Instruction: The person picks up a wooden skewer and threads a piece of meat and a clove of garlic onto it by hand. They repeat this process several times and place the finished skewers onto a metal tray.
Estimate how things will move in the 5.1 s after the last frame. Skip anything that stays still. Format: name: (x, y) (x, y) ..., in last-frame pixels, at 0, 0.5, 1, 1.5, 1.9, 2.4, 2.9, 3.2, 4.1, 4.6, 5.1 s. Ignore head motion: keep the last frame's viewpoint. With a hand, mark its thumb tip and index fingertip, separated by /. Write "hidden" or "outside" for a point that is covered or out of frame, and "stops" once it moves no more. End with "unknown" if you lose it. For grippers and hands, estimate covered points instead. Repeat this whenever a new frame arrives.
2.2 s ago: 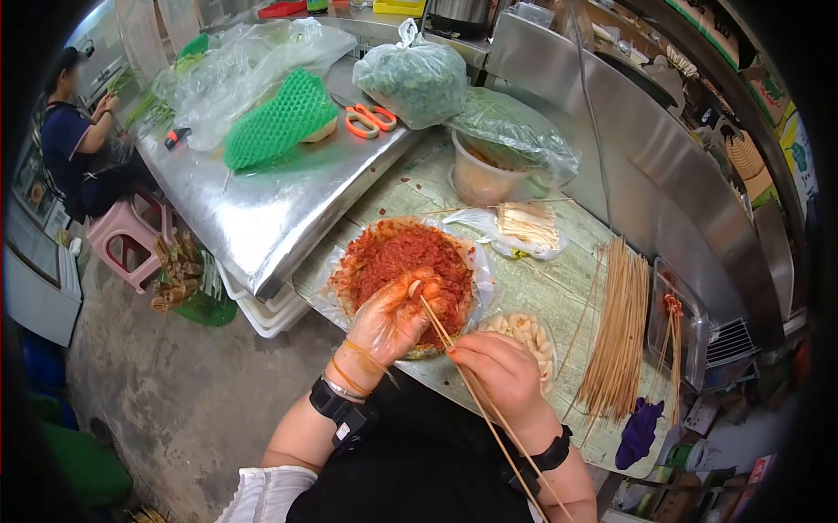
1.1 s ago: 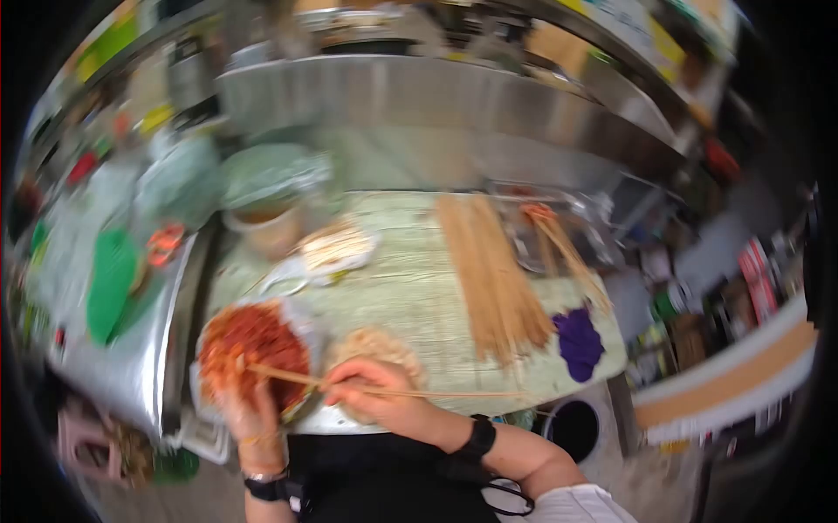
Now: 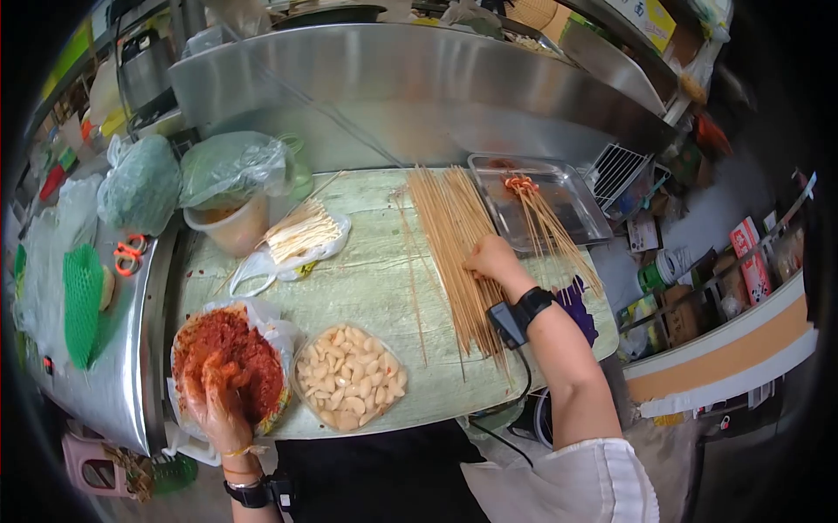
pair of wooden skewers: hidden hidden (481, 239) (405, 326) (432, 353) (418, 369) (438, 372) (441, 371) (455, 374) (441, 382) (457, 369)
piece of marinated meat: hidden hidden hidden hidden hidden hidden hidden (192, 382) (210, 371) (215, 368) (223, 365)
left hand: (212, 375)/(200, 354) (211, 377)/(199, 353) (210, 376)/(201, 353) (183, 381)/(177, 360) (177, 400)/(176, 394) (210, 411)/(199, 405) (207, 400)/(203, 394) (185, 377)/(199, 379) (214, 376)/(217, 366) (211, 374)/(215, 364) (223, 371)/(229, 366)
right hand: (469, 262)/(479, 265) (464, 262)/(474, 268) (480, 229)/(477, 235) (376, 351)/(375, 347) (440, 329)/(422, 346) (433, 340)/(418, 355) (446, 347)/(430, 360) (451, 345)/(435, 358) (438, 352)/(418, 361) (411, 368)/(398, 379) (409, 347)/(399, 359)

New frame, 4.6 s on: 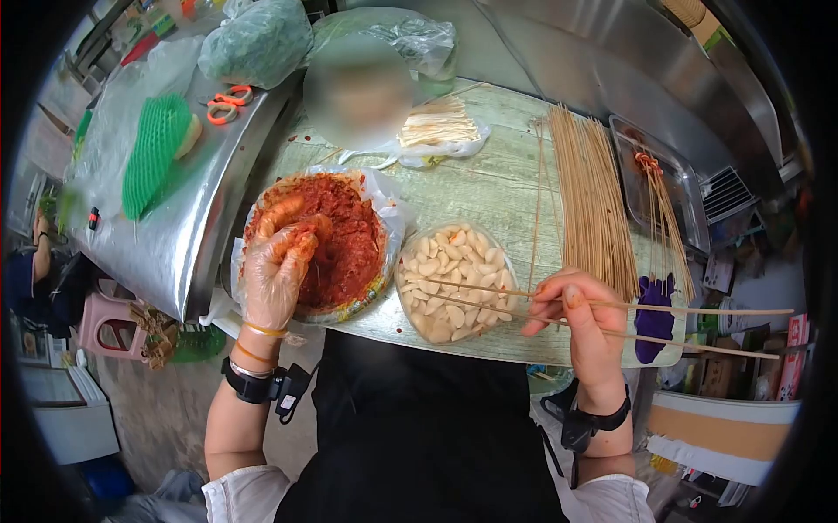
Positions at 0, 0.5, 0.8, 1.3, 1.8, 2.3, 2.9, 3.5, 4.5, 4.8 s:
pair of wooden skewers: (592, 314) (609, 304) (595, 302) (590, 293) (551, 269) (540, 314) (504, 350) (457, 363) (494, 285) (674, 194)
piece of marinated meat: (309, 233) (319, 233) (317, 235) (321, 233) (370, 286) (346, 246) (332, 241) (324, 239) (318, 229) (639, 113)
garlic clove: hidden hidden hidden hidden (362, 278) (336, 239) (324, 238) (320, 232) (308, 224) (636, 107)
left hand: (302, 238)/(310, 228) (317, 239)/(325, 235) (318, 240)/(325, 233) (323, 243)/(328, 227) (360, 285)/(375, 264) (318, 253)/(333, 234) (309, 249)/(323, 227) (311, 244)/(315, 227) (285, 237)/(280, 214) (288, 240)/(285, 207)
right hand: (570, 287)/(542, 297) (571, 264)/(549, 275) (549, 264)/(528, 274) (556, 260)/(532, 276) (549, 235)/(515, 261) (548, 293)/(515, 298) (480, 330)/(463, 322) (398, 334)/(390, 323) (471, 284)/(459, 276) (682, 211)/(674, 195)

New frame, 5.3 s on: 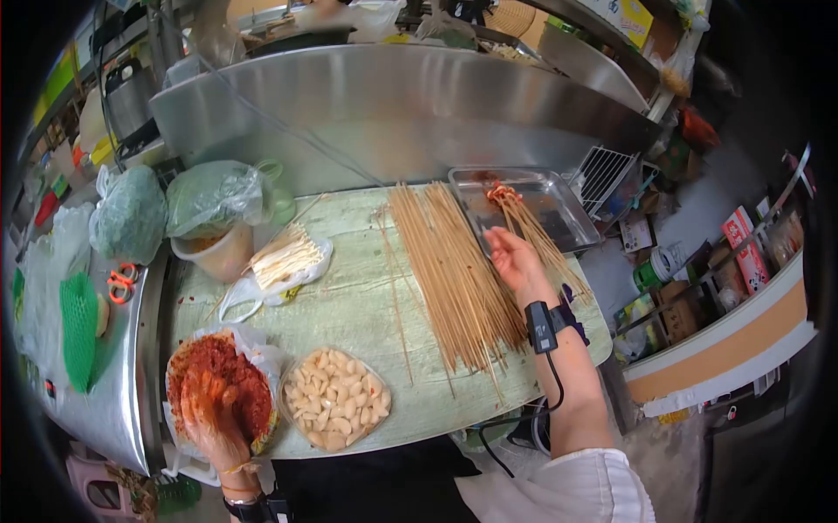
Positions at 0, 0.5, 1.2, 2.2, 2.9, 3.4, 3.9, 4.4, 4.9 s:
pair of wooden skewers: hidden hidden (439, 371) (407, 315) (395, 355) (376, 399) (377, 394) (387, 404) (415, 408)
left hand: (200, 400)/(190, 376) (202, 401)/(192, 379) (202, 402)/(195, 381) (204, 399)/(198, 379) (166, 408)/(160, 388) (193, 429)/(189, 420) (220, 432)/(215, 427) (202, 416)/(206, 413) (193, 403)/(197, 395)
right hand: (510, 233)/(503, 232) (446, 281)/(454, 284) (438, 298)/(434, 305) (418, 338)/(422, 351) (367, 371)/(363, 371) (336, 416)/(327, 418) (344, 402)/(340, 408) (335, 412)/(338, 418) (353, 407)/(347, 411)

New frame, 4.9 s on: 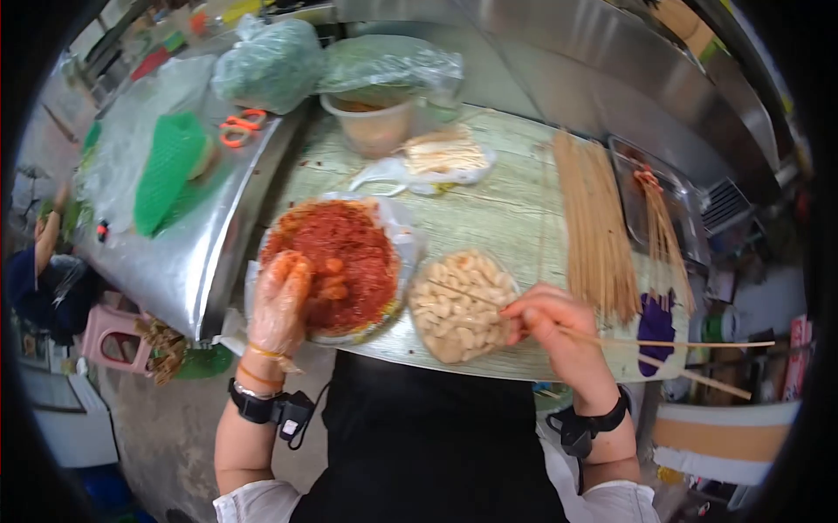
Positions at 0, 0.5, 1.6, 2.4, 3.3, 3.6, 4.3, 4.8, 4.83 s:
pair of wooden skewers: (587, 337) (621, 305) (576, 301) (568, 315) (517, 375) (505, 368) (481, 379) (452, 376) (451, 377)
piece of marinated meat: (306, 271) (344, 263) (350, 266) (396, 313) (367, 273) (362, 274) (351, 272) (329, 262) (329, 262)
garlic clove: hidden hidden hidden (395, 294) (357, 263) (356, 266) hidden hidden hidden
left hand: (308, 267)/(315, 259) (345, 273)/(349, 257) (353, 272)/(360, 263) (377, 293)/(396, 283) (338, 275)/(354, 252) (338, 274)/(354, 252) (331, 274)/(349, 255) (321, 270)/(329, 252) (320, 270)/(328, 252)
right hand: (522, 318)/(509, 321) (583, 269)/(554, 279) (524, 273)/(499, 288) (532, 286)/(500, 306) (467, 344)/(451, 335) (455, 343)/(437, 333) (423, 345)/(410, 334) (391, 332)/(377, 323) (390, 333)/(377, 324)

